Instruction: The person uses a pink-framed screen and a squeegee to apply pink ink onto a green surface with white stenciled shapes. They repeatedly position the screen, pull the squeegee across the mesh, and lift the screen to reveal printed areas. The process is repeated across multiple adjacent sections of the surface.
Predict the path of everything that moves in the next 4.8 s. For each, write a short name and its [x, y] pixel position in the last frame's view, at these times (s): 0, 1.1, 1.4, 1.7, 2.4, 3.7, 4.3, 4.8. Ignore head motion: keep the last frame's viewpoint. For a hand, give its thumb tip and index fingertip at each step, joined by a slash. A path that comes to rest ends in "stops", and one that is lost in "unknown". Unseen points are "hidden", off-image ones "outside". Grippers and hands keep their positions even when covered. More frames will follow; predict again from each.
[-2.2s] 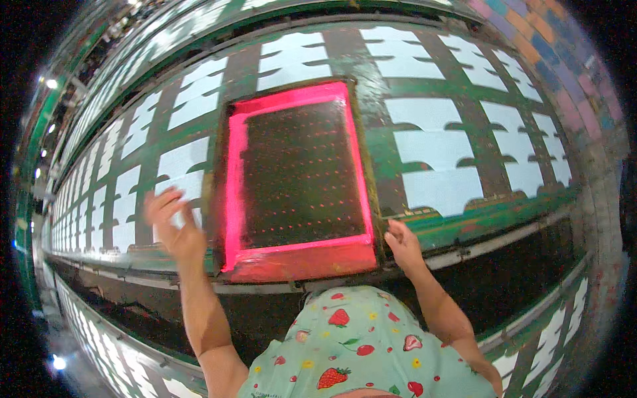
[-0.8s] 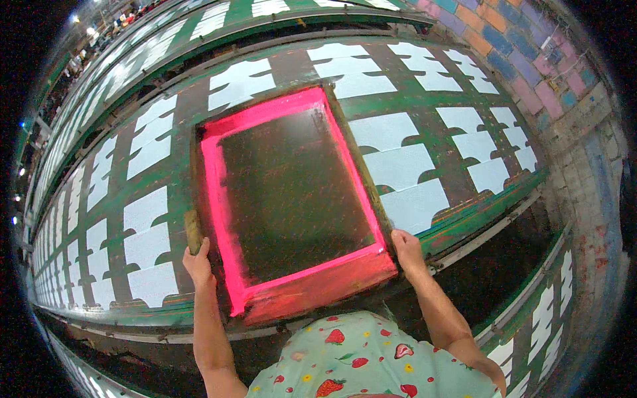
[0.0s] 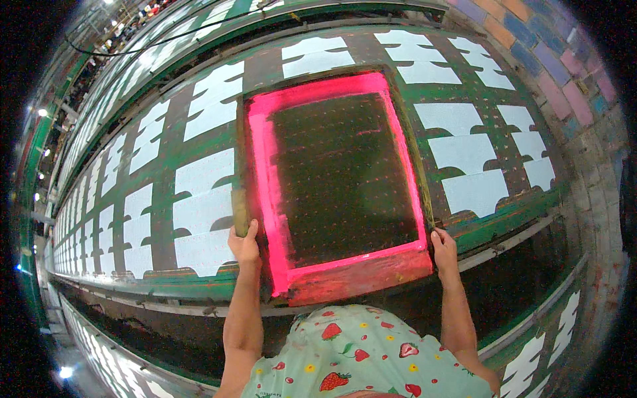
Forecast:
wooden printing screen with pink ink border: [340, 181] [338, 185] [338, 185] [338, 185] [338, 185] [338, 185] [359, 166] [443, 156]
red ink-stained squeegee: [360, 278] [362, 274] [358, 259] [341, 184] [321, 107] [358, 275] [375, 262] [468, 241]
left hand: [253, 220]/[248, 218] [260, 217]/[252, 215] [255, 220]/[248, 213] [252, 222]/[245, 215] [246, 232]/[243, 230] [265, 214]/[258, 215] [274, 196]/[264, 192] [389, 192]/[377, 193]
right hand: [433, 232]/[433, 229] [373, 279]/[358, 268] [361, 266]/[346, 254] [345, 188]/[334, 180] [325, 107]/[317, 104] [353, 285]/[349, 268] [442, 223]/[450, 207] [508, 203]/[512, 189]

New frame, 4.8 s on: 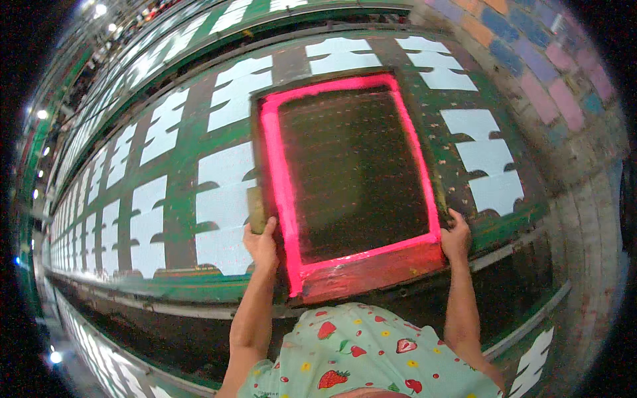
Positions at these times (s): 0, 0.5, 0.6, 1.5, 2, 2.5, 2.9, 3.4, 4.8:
wooden printing screen with pink ink border: [350, 176] [371, 175] [368, 177] [368, 178] [368, 178] [368, 178] [368, 178] [368, 178] [395, 167]
red ink-stained squeegee: [372, 273] [389, 270] [385, 271] [399, 260] [384, 204] [363, 129] [363, 124] [370, 148] [405, 255]
left hand: [271, 218]/[263, 218] [298, 214]/[287, 213] [299, 215]/[287, 214] [303, 207]/[285, 205] [292, 213]/[281, 206] [281, 220]/[276, 218] [279, 220]/[278, 219] [277, 216]/[276, 219] [312, 189]/[299, 186]
right hand: [440, 229]/[449, 211] [456, 232]/[463, 213] [438, 255]/[439, 235] [413, 265]/[398, 257] [392, 208]/[379, 198] [364, 130]/[358, 124] [369, 126]/[360, 122] [376, 145]/[366, 142] [463, 221]/[470, 206]

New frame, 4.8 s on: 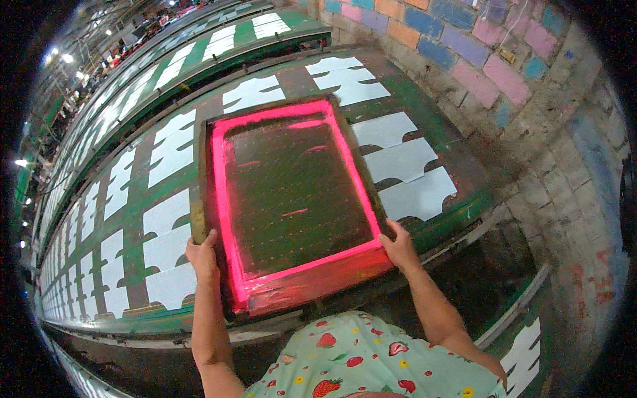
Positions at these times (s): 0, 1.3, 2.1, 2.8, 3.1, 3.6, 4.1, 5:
wooden printing screen with pink ink border: [291, 197] [394, 169] stops
red ink-stained squeegee: [318, 280] [442, 233] [439, 215] [383, 129] [378, 121] [380, 119] [413, 169] [441, 232]
left hand: [214, 231]/[206, 229] [348, 204]/[333, 208] [341, 203]/[326, 200] [337, 208]/[324, 204] [336, 208]/[324, 205] [337, 209]/[325, 206] [339, 201]/[324, 201] [338, 201]/[319, 206]
right hand: [380, 236]/[389, 218] [457, 239]/[447, 231] [447, 216]/[433, 209] [388, 130]/[376, 127] [381, 121]/[370, 119] [383, 118]/[373, 116] [417, 169]/[407, 168] [469, 210]/[466, 195]

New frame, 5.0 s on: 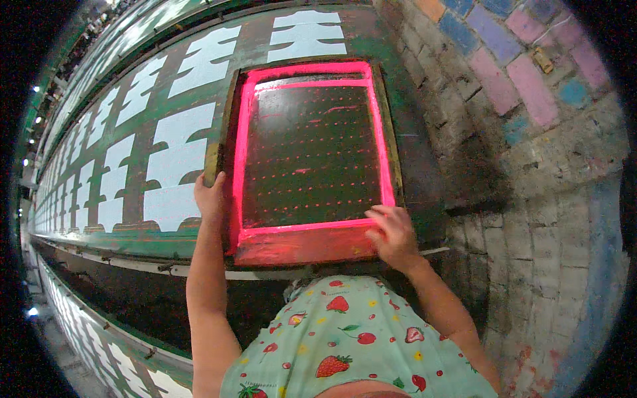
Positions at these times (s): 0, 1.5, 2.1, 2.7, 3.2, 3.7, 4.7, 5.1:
wooden printing screen with pink ink border: [312, 153] [346, 141] [357, 234] outside outside outside outside outside
red ink-stained squeegee: [309, 246] [389, 233] [464, 277] [464, 355] [465, 361] [410, 372] [398, 386] [390, 386]
left hand: [223, 172]/[211, 171] [254, 173]/[241, 176] [343, 356]/[322, 362] outside [502, 384]/[506, 380] [468, 390]/[475, 384] [445, 394]/[451, 391] outside
right hand: [369, 234]/[371, 214] [474, 164]/[456, 169] [464, 154]/[448, 159] [403, 338]/[396, 339] outside outside [388, 375]/[396, 386] [386, 383]/[390, 389]

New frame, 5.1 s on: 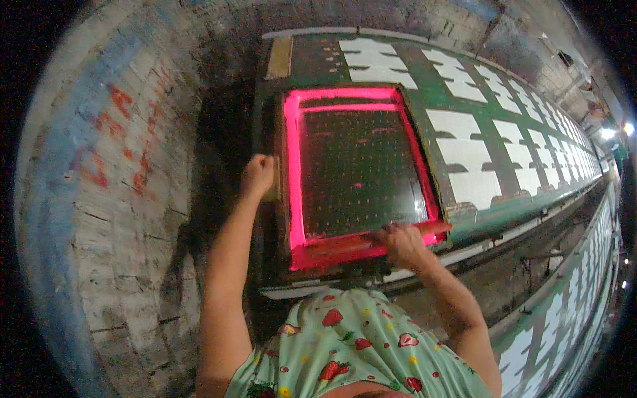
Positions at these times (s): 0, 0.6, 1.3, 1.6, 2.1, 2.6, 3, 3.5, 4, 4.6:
wooden printing screen with pink ink border: [356, 169] [356, 169] [356, 169] [356, 169] [356, 169] [356, 169] [356, 169] [398, 156] [452, 164] [456, 163]
red ink-stained squeegee: [376, 242] [376, 221] [348, 111] [348, 108] [359, 158] [375, 245] [368, 254] [422, 237] [476, 232] [478, 228]
left hand: [271, 156]/[267, 161] [273, 152]/[270, 160] [266, 156]/[259, 163] [266, 159]/[260, 166] [266, 154]/[263, 163] [277, 174]/[267, 179] [277, 183]/[262, 182] [328, 164]/[307, 160] [415, 176]/[401, 174] [423, 174]/[405, 175]
right hand: [384, 250]/[375, 235] [379, 224]/[369, 212] [355, 111]/[344, 108] [351, 109]/[349, 104] [370, 156]/[365, 154] [381, 249]/[376, 238] [411, 234]/[417, 215] [463, 208]/[467, 197] [504, 206]/[506, 195] [499, 232]/[496, 219]

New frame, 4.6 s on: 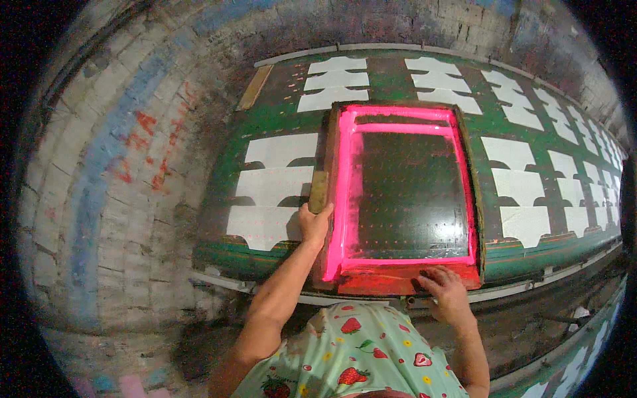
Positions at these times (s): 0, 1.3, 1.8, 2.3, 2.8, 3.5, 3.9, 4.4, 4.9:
wooden printing screen with pink ink border: [404, 193] [400, 192] [400, 192] [400, 192] [400, 192] [400, 192] [406, 188] [469, 182] [503, 191]
red ink-stained squeegee: [408, 279] [413, 204] [402, 122] [402, 116] [407, 170] [411, 276] [407, 275] [489, 266] [521, 269]
left hand: [332, 203]/[318, 202] [320, 204]/[311, 195] [314, 211]/[306, 201] [310, 216]/[304, 207] [316, 204]/[308, 198] [331, 200]/[318, 196] [323, 186]/[314, 182] [412, 190]/[398, 184] [467, 204]/[453, 199]
right hand: [431, 292]/[427, 273] [418, 206]/[406, 194] [404, 124]/[398, 121] [407, 119]/[401, 114] [412, 171]/[410, 167] [402, 286]/[403, 271] [470, 250]/[482, 236] [527, 239]/[535, 228] [552, 243]/[556, 232]

